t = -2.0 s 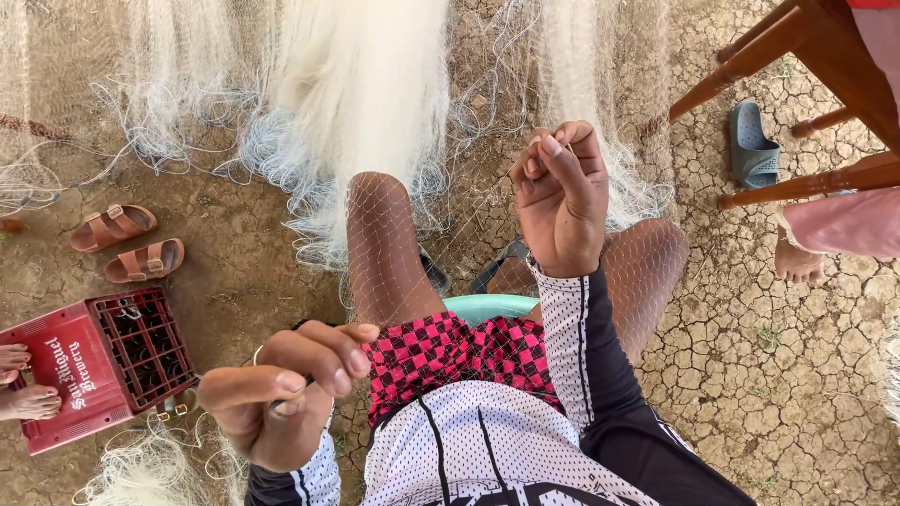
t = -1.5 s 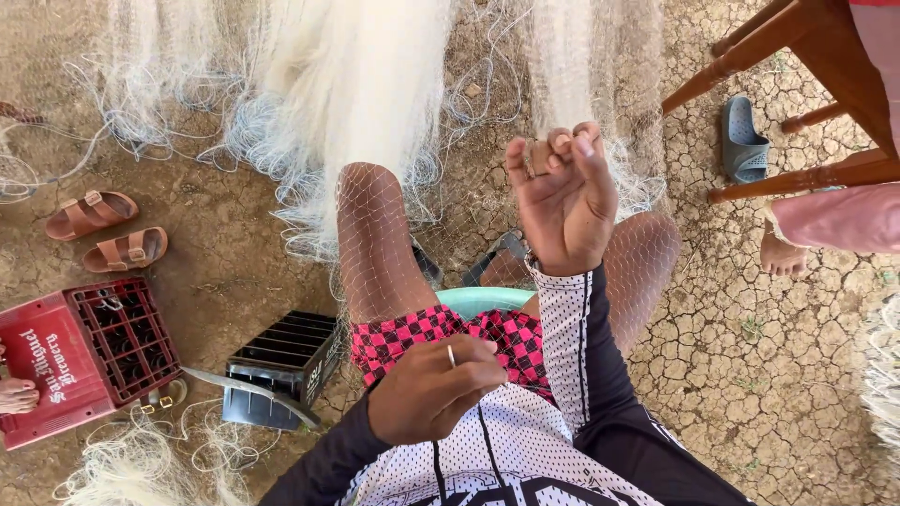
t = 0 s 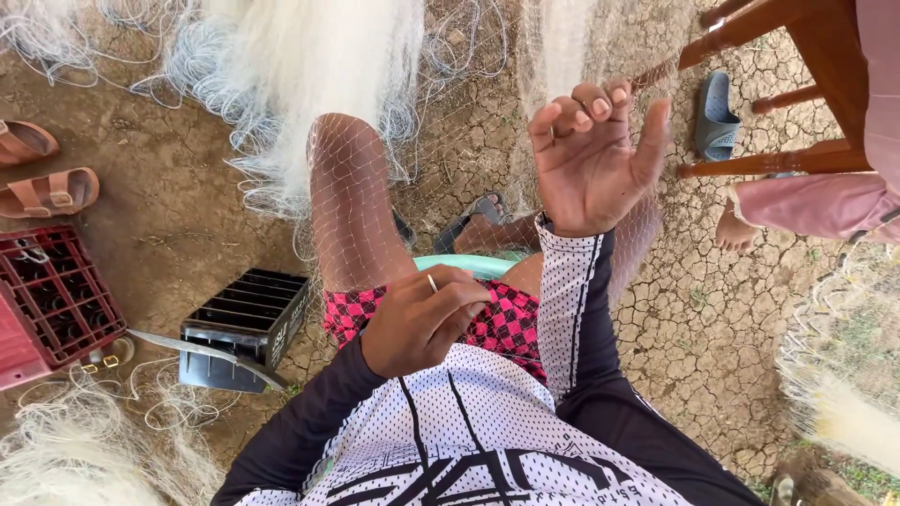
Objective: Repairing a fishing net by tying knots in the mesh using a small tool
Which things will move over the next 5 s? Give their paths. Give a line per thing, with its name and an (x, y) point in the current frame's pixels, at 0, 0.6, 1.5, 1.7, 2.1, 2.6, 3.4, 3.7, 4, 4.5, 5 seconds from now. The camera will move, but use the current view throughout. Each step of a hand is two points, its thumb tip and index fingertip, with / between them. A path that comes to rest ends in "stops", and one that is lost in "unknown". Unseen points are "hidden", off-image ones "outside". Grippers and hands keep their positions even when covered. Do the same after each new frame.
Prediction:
small dark netting needle: hidden hidden hidden hidden hidden hidden hidden (437, 113) (449, 92) (439, 100) hidden
white mesh fishing net: (450, 112) (488, 119) (513, 101) (528, 98) (534, 97) (541, 95) (494, 98) (452, 101) (456, 124) (483, 131) (423, 131)
left hand: (472, 303)/(485, 296) (481, 301)/(489, 295) (481, 310)/(488, 304) (470, 307)/(476, 300) (461, 292)/(466, 282) (436, 270)/(441, 262) (426, 183)/(445, 172) (424, 115)/(427, 106) (433, 95)/(432, 85) (474, 108)/(480, 89) (527, 256)/(531, 262)
right hand: (661, 110)/(621, 105) (644, 112)/(610, 107) (546, 120)/(548, 117) (543, 135)/(539, 143) (543, 137)/(537, 143) (520, 139)/(505, 132) (529, 110)/(517, 119) (531, 118)/(511, 133) (547, 120)/(516, 132) (564, 118)/(521, 132) (566, 122)/(518, 133)

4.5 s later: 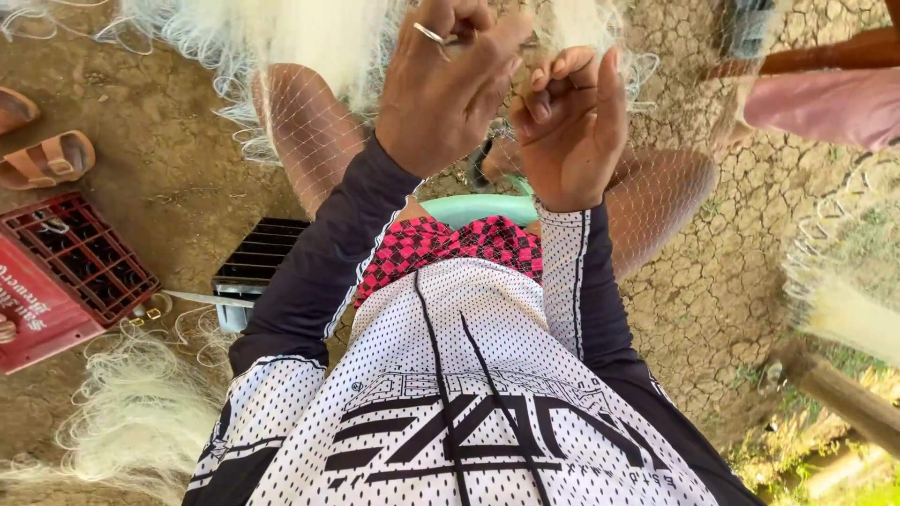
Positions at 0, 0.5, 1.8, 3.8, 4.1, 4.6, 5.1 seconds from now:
small dark netting needle: (461, 39) hidden hidden outside hidden hidden hidden
white mesh fishing net: (513, 77) (442, 80) (405, 76) (399, 59) (386, 63) (387, 72) (414, 66)
left hand: (504, 48)/(514, 24) (568, 226)/(573, 233) (574, 245)/(591, 263) outside (299, 237)/(287, 248) (442, 343)/(492, 341) (497, 329)/(517, 340)
right hand: (614, 58)/(560, 77) (618, 64)/(558, 79) (512, 59)/(503, 75) (435, 24)/(440, 23) (469, 44)/(463, 53) (474, 92)/(474, 95) (487, 98)/(477, 102)

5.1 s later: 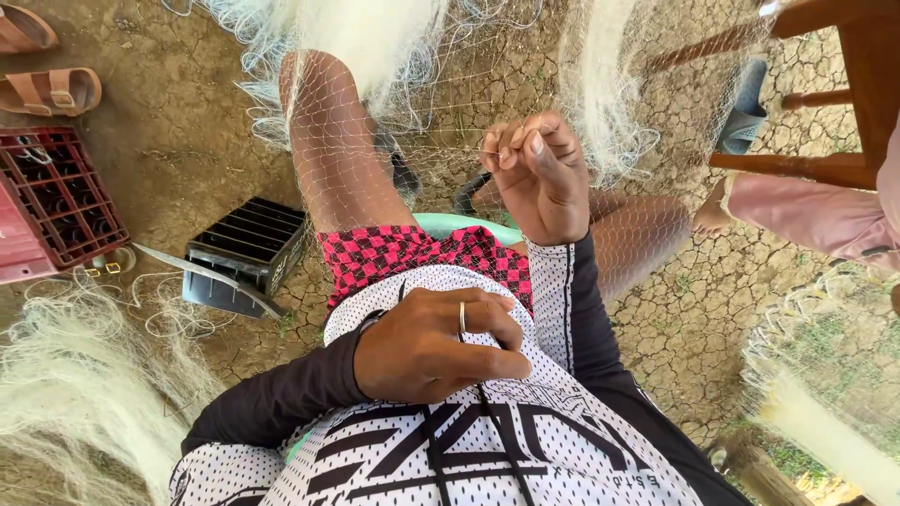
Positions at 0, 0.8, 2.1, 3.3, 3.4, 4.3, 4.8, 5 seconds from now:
white mesh fishing net: (471, 98) (473, 94) (471, 97) (475, 98) (475, 96) (485, 94) (509, 77) (515, 72)
left hand: (508, 364)/(524, 378) (505, 360)/(524, 382) (509, 399)/(528, 418) (508, 400)/(531, 419) (513, 410)/(539, 428) (487, 266)/(508, 262) (493, 120)/(495, 122) (480, 119)/(478, 124)
right hand: (532, 142)/(521, 143) (530, 157)/(525, 163) (525, 185)/(515, 192) (514, 190)/(517, 176) (503, 185)/(519, 172) (536, 136)/(543, 135) (536, 127)/(536, 124) (538, 126)/(537, 124)

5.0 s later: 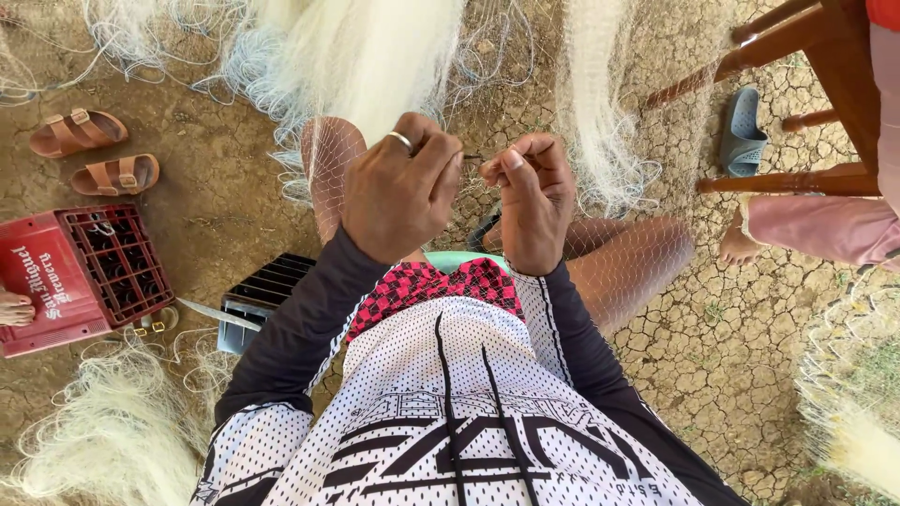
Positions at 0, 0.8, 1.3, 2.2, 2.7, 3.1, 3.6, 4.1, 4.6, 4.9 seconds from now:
small dark netting needle: (468, 156) (475, 159) (479, 156) (488, 150) (467, 164) (471, 171) (472, 171) (474, 170) (484, 174) hidden
left hand: (457, 154)/(458, 158) (457, 152)/(475, 134) (491, 203)/(509, 198) (467, 157)/(488, 149) (461, 165)/(457, 171) (462, 174)/(461, 179) (461, 171)/(460, 179) (465, 173)/(485, 166) (475, 170)/(496, 158) (498, 207)/(510, 209)
right hand: (511, 156)/(512, 154) (517, 157)/(514, 149) (508, 157)/(503, 152) (502, 170)/(501, 164) (504, 166)/(505, 162) (506, 167)/(505, 161) (506, 165)/(506, 161) (506, 170)/(507, 166) (505, 172)/(503, 170) (507, 175)/(503, 172)

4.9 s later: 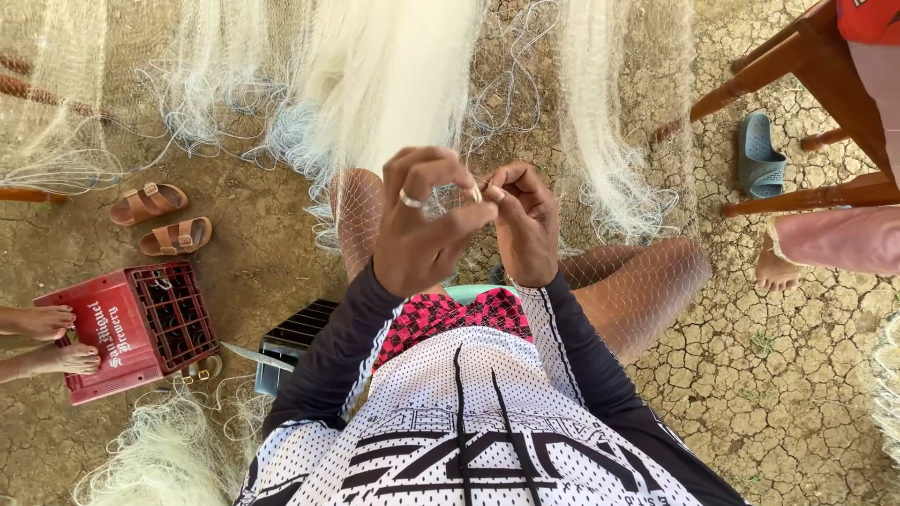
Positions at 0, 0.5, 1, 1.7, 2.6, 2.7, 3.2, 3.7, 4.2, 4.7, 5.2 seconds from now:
small dark netting needle: hidden hidden hidden hidden hidden hidden hidden hidden (522, 276) (564, 224) (607, 172)
white mesh fishing net: (478, 129) (470, 139) (468, 140) (472, 158) (482, 162) (483, 164) (481, 174) (479, 171) stops
left hand: (481, 210)/(493, 211) (484, 366)/(495, 368) (495, 374)/(514, 387) (506, 315)/(506, 315) (498, 303)/(503, 299) (496, 300)/(502, 298) (492, 302)/(501, 299) (511, 293)/(515, 290) (522, 270)/(524, 270) (489, 248)/(494, 233) (274, 255)/(249, 244)
right hand: (496, 188)/(493, 187) (499, 185)/(499, 180) (490, 185)/(493, 189) (542, 145)/(491, 117) (499, 171)/(500, 151) (500, 170)/(501, 152) (502, 173)/(502, 158) (514, 170)/(506, 149) (596, 228)/(556, 185) (476, 296)/(475, 209) (590, 185)/(574, 172)

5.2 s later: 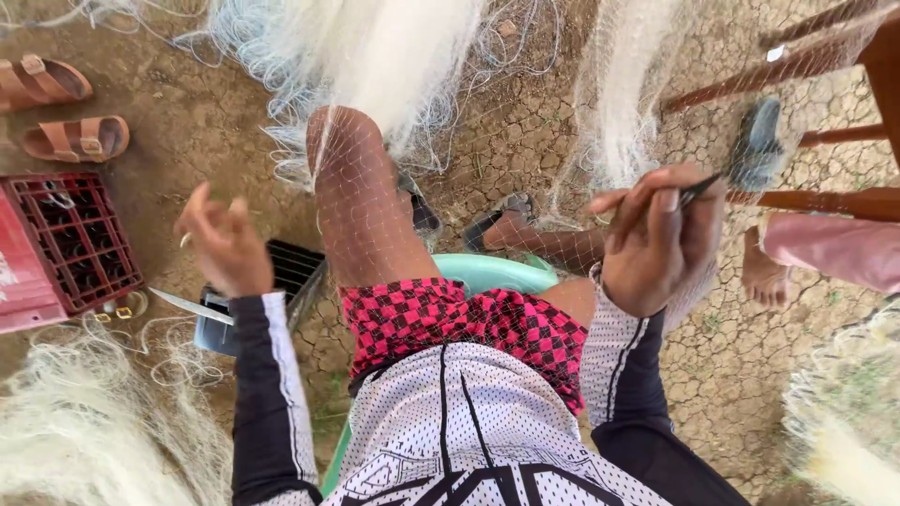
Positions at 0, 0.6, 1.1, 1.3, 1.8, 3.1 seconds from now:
small dark netting needle: (695, 191) (597, 189) (548, 198) (523, 198) (575, 209) (582, 222)
long metal knife: (197, 309) (218, 320) (257, 315) (234, 308) (172, 289) (539, 158)
left hand: (246, 211)/(213, 195) (256, 309)/(222, 309) (272, 307)/(248, 307) (278, 313)/(258, 307) (202, 298)/(175, 299) (473, 222)/(489, 190)
right hand: (669, 202)/(653, 182) (584, 174)/(569, 148) (531, 177)/(547, 141) (504, 183)/(535, 138) (556, 183)/(555, 144) (554, 187)/(558, 158)

